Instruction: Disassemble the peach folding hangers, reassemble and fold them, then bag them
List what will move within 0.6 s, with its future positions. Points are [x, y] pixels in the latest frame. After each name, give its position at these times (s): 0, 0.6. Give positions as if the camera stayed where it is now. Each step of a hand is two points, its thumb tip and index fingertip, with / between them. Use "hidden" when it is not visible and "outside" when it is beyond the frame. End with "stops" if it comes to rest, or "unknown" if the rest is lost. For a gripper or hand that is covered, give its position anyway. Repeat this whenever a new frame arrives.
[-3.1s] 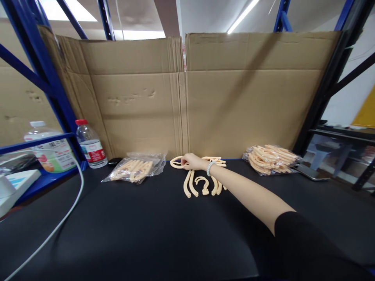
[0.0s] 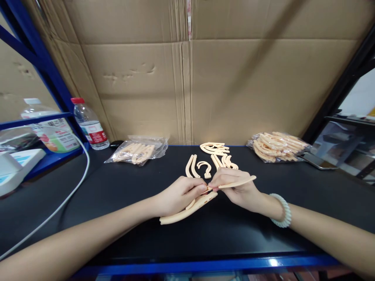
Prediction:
peach folding hanger: [196, 203] [185, 197]
peach hanger arm piece: [236, 183] [247, 139]
left hand: [209, 187]/[199, 201] [208, 173]/[210, 182]
right hand: [218, 182]/[211, 192] [232, 150]/[230, 153]

